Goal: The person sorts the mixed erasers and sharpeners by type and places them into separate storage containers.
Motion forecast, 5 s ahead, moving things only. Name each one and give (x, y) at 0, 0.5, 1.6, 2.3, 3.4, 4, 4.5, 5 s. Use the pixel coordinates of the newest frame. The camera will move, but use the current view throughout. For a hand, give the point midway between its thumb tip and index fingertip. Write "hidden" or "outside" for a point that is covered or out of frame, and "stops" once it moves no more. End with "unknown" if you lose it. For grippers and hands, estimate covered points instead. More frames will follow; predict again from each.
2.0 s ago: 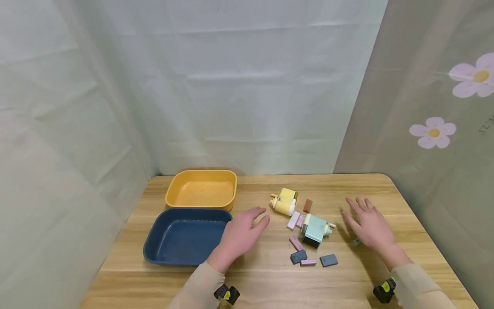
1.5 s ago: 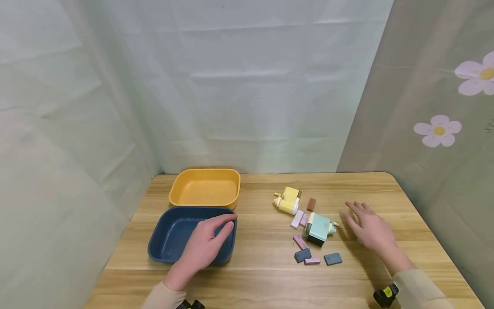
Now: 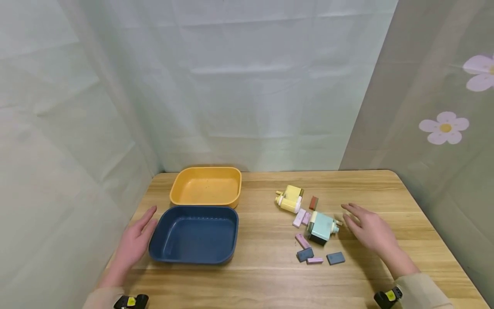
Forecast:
left hand: (147, 213) (154, 213) stops
right hand: (336, 211) (335, 211) (335, 211) (333, 212) (355, 232) (358, 241) stops

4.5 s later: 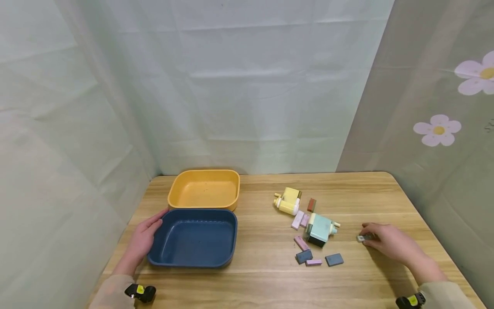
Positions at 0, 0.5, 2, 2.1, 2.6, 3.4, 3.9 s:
small grey-white eraser: (364, 238) (363, 237) (330, 210) (326, 210) (309, 209) (280, 214) (259, 219)
right hand: (354, 241) (354, 241) (321, 213) (317, 212) (301, 213) (272, 217) (250, 222)

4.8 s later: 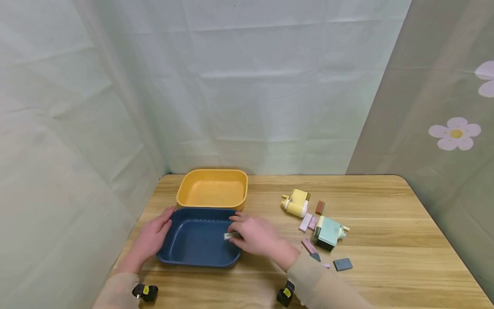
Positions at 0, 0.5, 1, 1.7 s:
small grey-white eraser: (229, 236) (220, 239) (212, 237) (198, 235)
right hand: (221, 237) (211, 241) (203, 239) (189, 228)

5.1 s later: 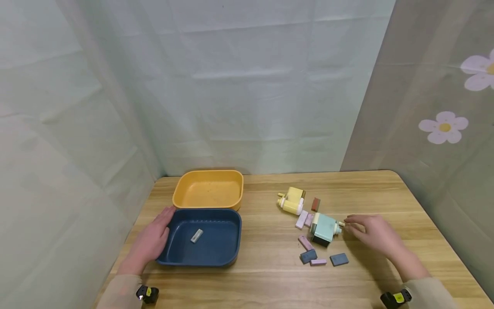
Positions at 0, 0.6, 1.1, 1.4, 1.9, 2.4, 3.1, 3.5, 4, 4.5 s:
dark blue eraser: (339, 259) (339, 259) (339, 259) (340, 258) (339, 254) (335, 250) (331, 243) (327, 240) (318, 233) (304, 230)
right hand: (338, 226) (333, 253) (331, 264) (331, 262) (332, 258) (328, 254) (323, 245) (320, 244) (312, 237) (297, 233)

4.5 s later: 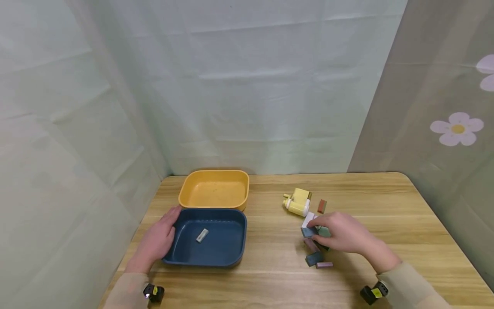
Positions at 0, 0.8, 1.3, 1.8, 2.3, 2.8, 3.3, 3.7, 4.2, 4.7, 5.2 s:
dark blue eraser: (310, 232) (292, 229) (277, 228) (273, 228) (271, 228) (268, 228) (265, 228) (262, 228) (258, 228) (252, 228) (241, 228)
right hand: (303, 235) (285, 232) (269, 231) (266, 231) (263, 231) (261, 231) (257, 230) (254, 230) (250, 230) (245, 231) (233, 230)

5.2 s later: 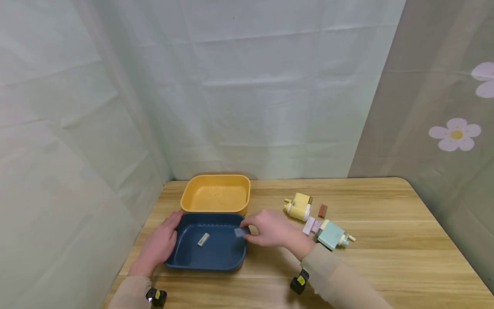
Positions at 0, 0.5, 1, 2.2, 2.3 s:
dark blue eraser: (242, 232) (231, 232) (221, 238) (225, 232) (225, 232)
right hand: (234, 234) (223, 234) (214, 240) (220, 225) (222, 224)

